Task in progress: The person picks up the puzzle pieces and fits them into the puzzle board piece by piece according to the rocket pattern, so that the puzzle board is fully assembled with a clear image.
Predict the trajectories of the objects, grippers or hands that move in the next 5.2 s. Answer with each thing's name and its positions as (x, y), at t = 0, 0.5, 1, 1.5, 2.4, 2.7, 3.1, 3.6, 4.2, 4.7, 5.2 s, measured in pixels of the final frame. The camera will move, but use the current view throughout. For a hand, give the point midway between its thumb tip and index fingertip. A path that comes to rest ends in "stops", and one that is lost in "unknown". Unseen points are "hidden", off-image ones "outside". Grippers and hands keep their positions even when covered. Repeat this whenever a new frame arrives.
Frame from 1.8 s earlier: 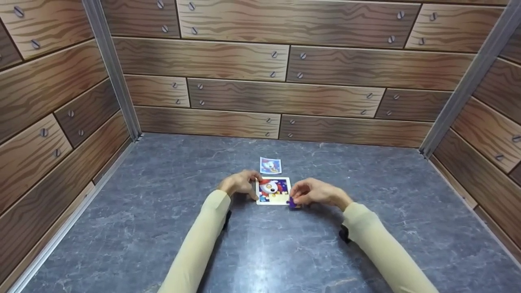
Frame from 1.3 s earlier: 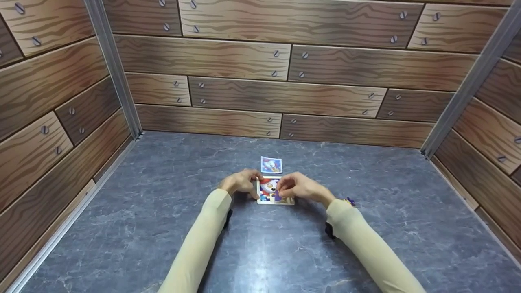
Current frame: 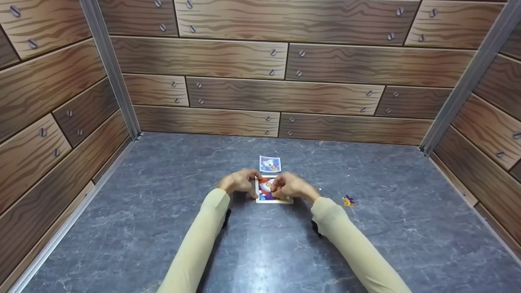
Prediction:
right hand: (281, 197) (281, 198) (284, 195) (295, 194) (333, 194) (345, 196) (349, 200) (350, 203) stops

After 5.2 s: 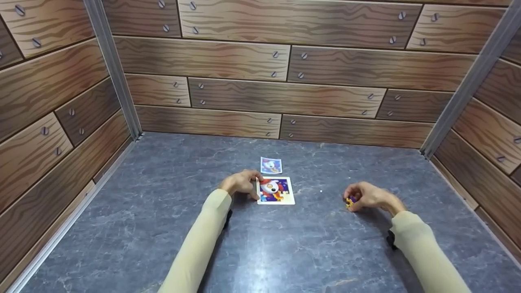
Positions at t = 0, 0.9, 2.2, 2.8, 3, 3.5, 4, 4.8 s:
yellow and purple puzzle piece: (350, 201) (332, 198) (299, 195) (290, 195) stops
right hand: (352, 207) (333, 203) (303, 200) (297, 197) (296, 197) stops

